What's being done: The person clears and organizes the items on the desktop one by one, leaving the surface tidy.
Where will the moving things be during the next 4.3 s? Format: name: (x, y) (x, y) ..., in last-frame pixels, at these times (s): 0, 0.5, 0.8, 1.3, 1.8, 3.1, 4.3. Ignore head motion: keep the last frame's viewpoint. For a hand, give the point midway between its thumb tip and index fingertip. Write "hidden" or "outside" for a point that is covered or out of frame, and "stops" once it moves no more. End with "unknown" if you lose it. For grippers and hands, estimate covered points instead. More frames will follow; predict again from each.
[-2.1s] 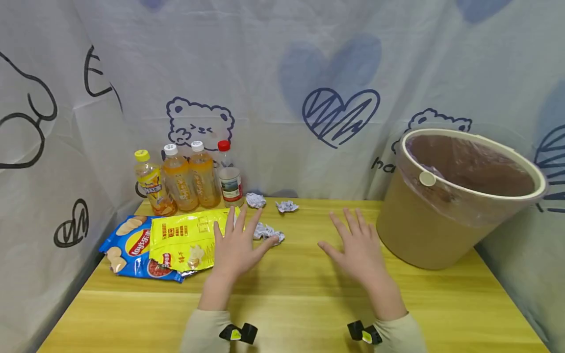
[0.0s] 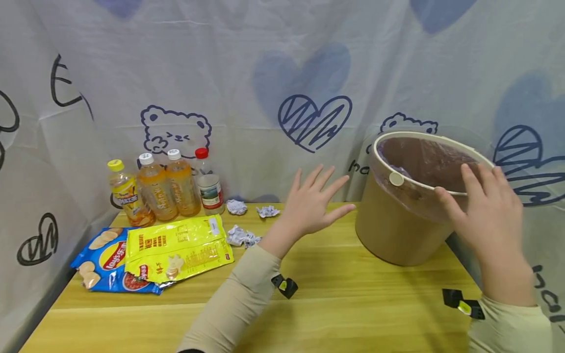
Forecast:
beige trash bin with plastic liner: (418, 198) (418, 198) (418, 198) (418, 198) (417, 198) (369, 201) (338, 200)
left hand: (344, 191) (366, 168) (377, 155) unknown
right hand: (443, 176) (460, 165) (464, 163) (465, 166) (460, 167) (406, 167) unknown

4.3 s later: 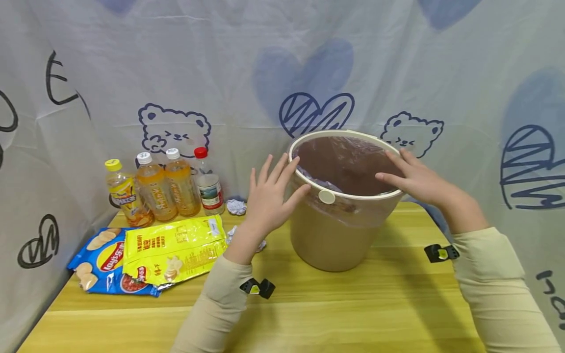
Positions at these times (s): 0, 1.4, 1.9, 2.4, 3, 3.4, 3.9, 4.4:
crumpled white paper ball: (260, 245) (260, 245) (257, 242) (257, 245) (258, 244) (260, 237) (257, 225) (256, 205)
left hand: (301, 172) (260, 229) (256, 237) (255, 244) (257, 244) (258, 238) (255, 228) (255, 209)

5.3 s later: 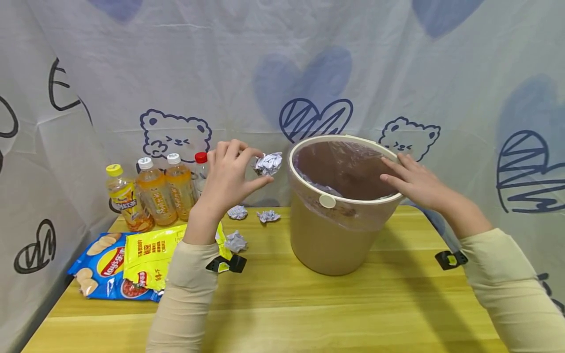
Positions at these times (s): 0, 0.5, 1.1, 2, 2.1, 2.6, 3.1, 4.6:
crumpled white paper ball: (268, 164) (286, 146) (310, 138) (322, 143) (321, 143) hidden hidden hidden
left hand: (266, 170) (283, 154) (306, 145) (319, 147) (318, 147) (311, 146) (292, 147) (270, 199)

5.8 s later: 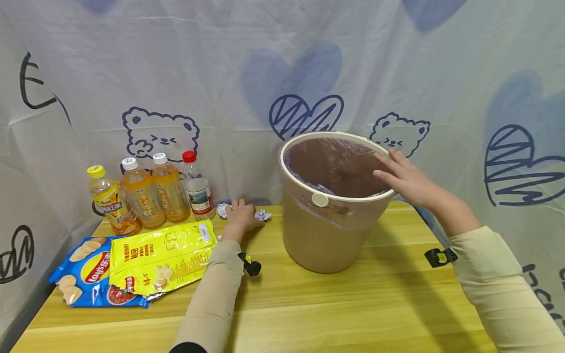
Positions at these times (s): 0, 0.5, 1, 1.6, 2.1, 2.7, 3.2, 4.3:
crumpled white paper ball: (262, 216) (262, 215) (260, 210) (259, 202) (257, 191) (256, 174) (264, 153) (303, 142)
left hand: (259, 216) (258, 216) (257, 210) (258, 203) (257, 192) (255, 175) (262, 158) (296, 145)

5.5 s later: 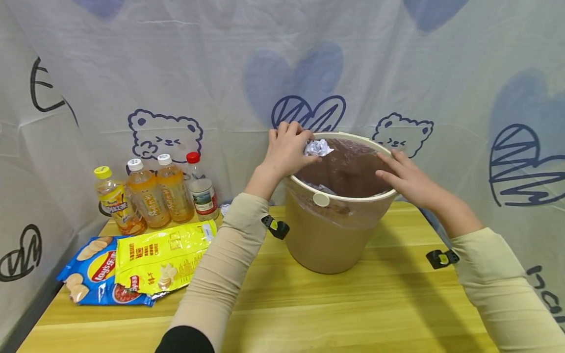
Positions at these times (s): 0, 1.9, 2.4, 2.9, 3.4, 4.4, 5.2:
left hand: (315, 151) (271, 162) (255, 181) (249, 206) (238, 224) (231, 239) (230, 239)

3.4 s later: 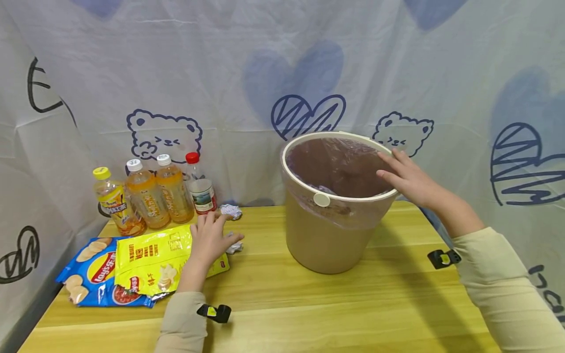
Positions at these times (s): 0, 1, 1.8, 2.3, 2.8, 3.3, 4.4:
crumpled white paper ball: (234, 245) (234, 245) (232, 241) (235, 240) (236, 235) (239, 228) (249, 205)
left hand: (238, 224) (231, 240) (230, 240) (231, 241) (232, 237) (235, 231) (243, 209)

